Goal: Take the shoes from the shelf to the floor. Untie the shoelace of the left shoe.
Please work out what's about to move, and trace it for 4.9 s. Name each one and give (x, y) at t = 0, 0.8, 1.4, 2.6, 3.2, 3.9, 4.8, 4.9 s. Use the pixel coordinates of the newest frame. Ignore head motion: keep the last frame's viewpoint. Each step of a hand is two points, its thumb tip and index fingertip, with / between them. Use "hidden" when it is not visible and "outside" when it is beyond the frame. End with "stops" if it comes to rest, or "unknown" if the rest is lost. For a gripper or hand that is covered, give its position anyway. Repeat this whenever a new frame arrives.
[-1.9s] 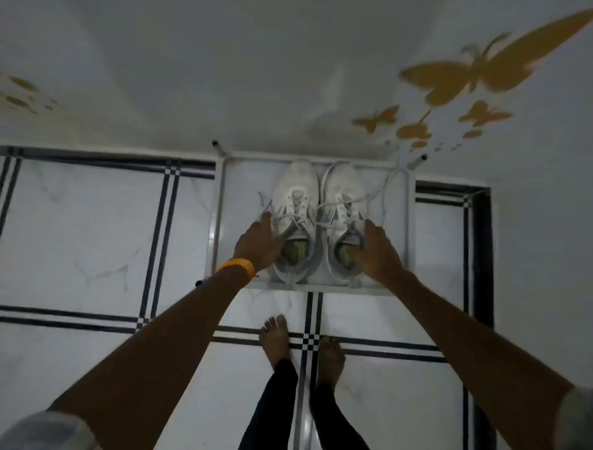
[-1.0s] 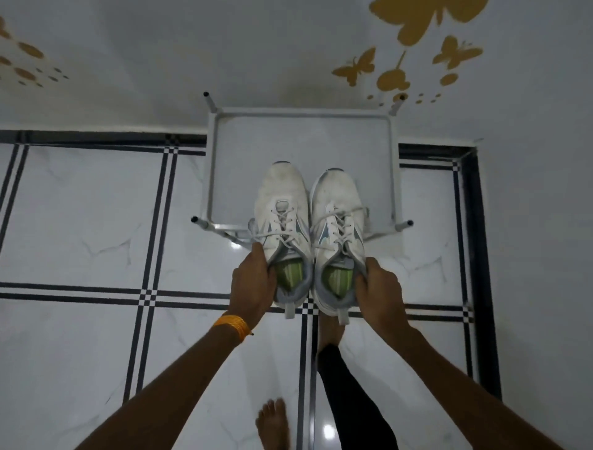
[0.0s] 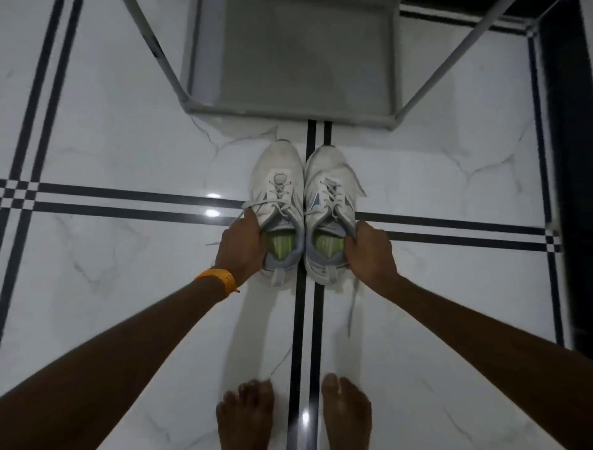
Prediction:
white sneaker with green insole: (278, 211) (281, 229) (280, 236) (281, 238) (280, 239) (279, 251) (285, 255) (284, 256)
white sneaker with green insole: (329, 213) (330, 247) stops
left hand: (264, 229)/(256, 214) (266, 215)/(264, 214) (273, 219)/(260, 228) (276, 219)/(263, 230) (276, 224)/(258, 233) (275, 211)/(246, 227) (310, 176)/(292, 194) (304, 163)/(296, 192)
right hand: (351, 234)/(355, 242) (297, 218)/(289, 210) (305, 211)/(307, 218) (304, 220)/(297, 221) (304, 201)/(301, 216) (308, 191)/(305, 209) (308, 179)/(301, 180) (303, 192)/(302, 193)

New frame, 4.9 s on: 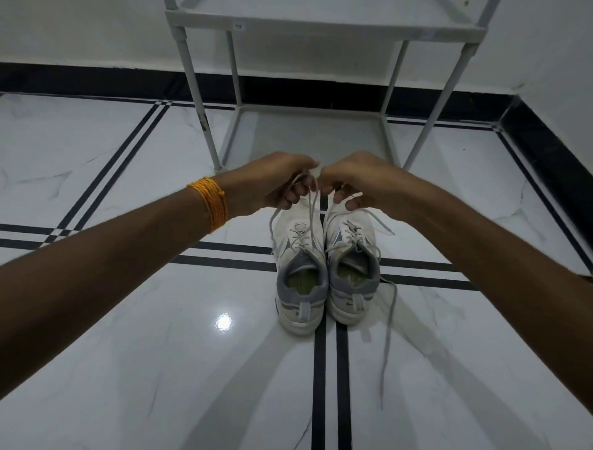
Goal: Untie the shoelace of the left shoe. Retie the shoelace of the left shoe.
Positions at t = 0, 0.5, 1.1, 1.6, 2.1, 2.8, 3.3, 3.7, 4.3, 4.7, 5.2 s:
left hand: (317, 164)/(311, 187) (341, 187)/(336, 196) (317, 178)/(312, 185) (302, 165)/(310, 179) (201, 236)/(201, 239) (290, 247)/(287, 247) (272, 263)/(280, 257) (274, 236)/(280, 249) (286, 232)/(294, 229) (294, 232)/(284, 225) (299, 233)/(295, 236)
right hand: (317, 184)/(316, 192) (335, 91)/(331, 101) (326, 182)/(319, 185) (314, 189)/(317, 188) (395, 246)/(402, 253) (328, 248)/(327, 251) (335, 260)/(329, 253) (315, 234)/(308, 238) (305, 235)/(296, 232) (303, 235)/(313, 232) (302, 243)/(306, 229)

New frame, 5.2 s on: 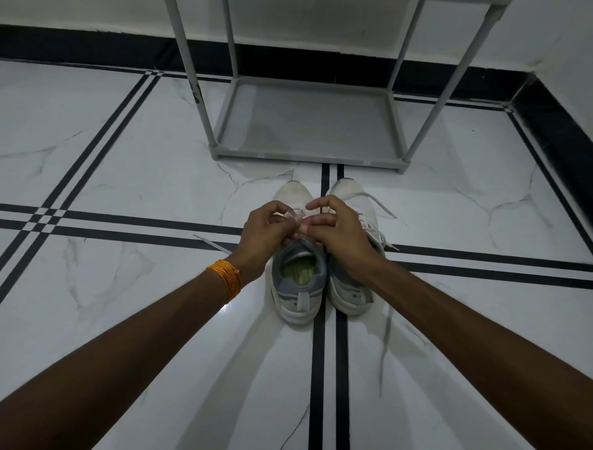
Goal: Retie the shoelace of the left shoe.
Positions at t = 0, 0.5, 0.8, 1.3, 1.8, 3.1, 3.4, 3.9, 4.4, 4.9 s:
left hand: (300, 216)/(295, 219) (301, 227)/(298, 221) (305, 224)/(305, 207) (297, 225)/(301, 236) (293, 223)/(297, 235) (253, 238)/(250, 229) (232, 256)/(241, 239) (249, 232)/(252, 228) (286, 239)/(287, 233) (255, 257)/(259, 252)
right hand: (303, 227)/(308, 212) (305, 230)/(300, 227) (309, 228)/(301, 204) (307, 222)/(304, 210) (300, 229)/(310, 232) (338, 232)/(332, 217) (347, 238)/(335, 226) (340, 228)/(339, 232) (326, 251)/(319, 246) (332, 249)/(324, 239)

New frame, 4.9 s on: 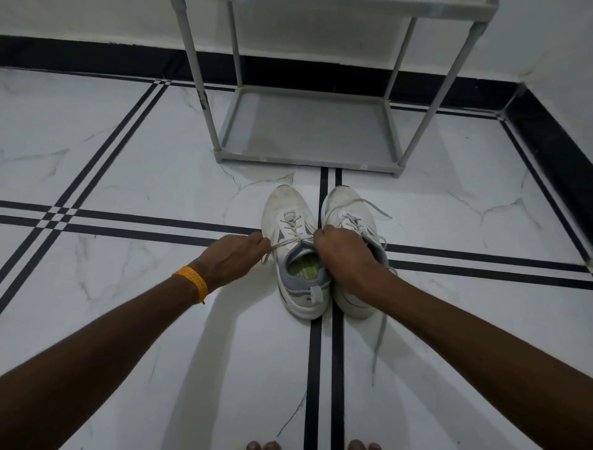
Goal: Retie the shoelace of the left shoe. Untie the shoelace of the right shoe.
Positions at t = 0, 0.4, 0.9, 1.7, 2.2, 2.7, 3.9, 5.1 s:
white sneaker with green insole: (296, 250) (293, 250) (292, 252) (264, 240) (277, 246) stops
left hand: (255, 254)/(259, 249) (278, 247)/(274, 240) (261, 250)/(269, 240) (267, 215)/(266, 196) (346, 236)/(343, 232) (337, 244)/(324, 237) (370, 230)/(357, 221) (369, 194)/(360, 182)
right hand: (329, 246)/(321, 236) (326, 246)/(318, 237) (322, 244)/(317, 237) (333, 215)/(334, 203) (387, 228)/(389, 239) (354, 249)/(391, 250) (356, 170)/(364, 183) (395, 151)/(393, 149)

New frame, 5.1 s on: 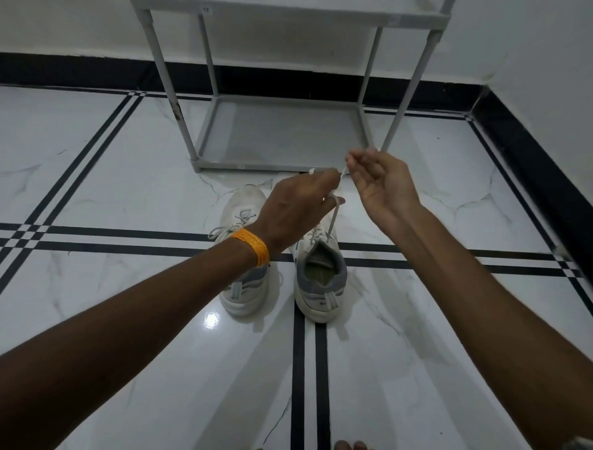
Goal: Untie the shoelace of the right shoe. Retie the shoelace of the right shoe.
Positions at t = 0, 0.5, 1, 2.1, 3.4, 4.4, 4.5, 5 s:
left hand: (341, 196)/(332, 185) (330, 188)/(333, 198) (291, 203)/(283, 207) (302, 230)/(302, 235) (293, 240)/(293, 241) (301, 213)/(309, 223) (303, 215)/(311, 221) (307, 219)/(312, 223)
right hand: (363, 154)/(361, 152) (346, 180)/(344, 185) (359, 201)/(378, 213) (336, 240)/(349, 248) (339, 243)/(340, 245) (332, 215)/(319, 217) (327, 221)/(316, 218) (321, 227)/(325, 221)

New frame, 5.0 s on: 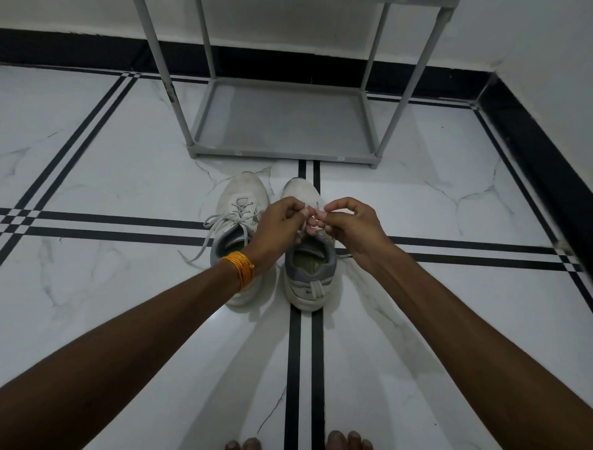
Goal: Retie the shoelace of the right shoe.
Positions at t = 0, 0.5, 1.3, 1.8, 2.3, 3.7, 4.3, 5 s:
left hand: (305, 208)/(311, 212) (318, 220)/(308, 209) (315, 221)/(308, 213) (316, 213)/(314, 213) (310, 209)/(312, 215) (274, 217)/(276, 201) (265, 220)/(266, 207) (309, 229)/(317, 224)
right hand: (320, 216)/(324, 210) (318, 223)/(320, 218) (314, 231)/(316, 218) (323, 215)/(321, 224) (315, 217)/(320, 214) (353, 232)/(355, 235) (361, 244)/(360, 243) (318, 236)/(315, 219)

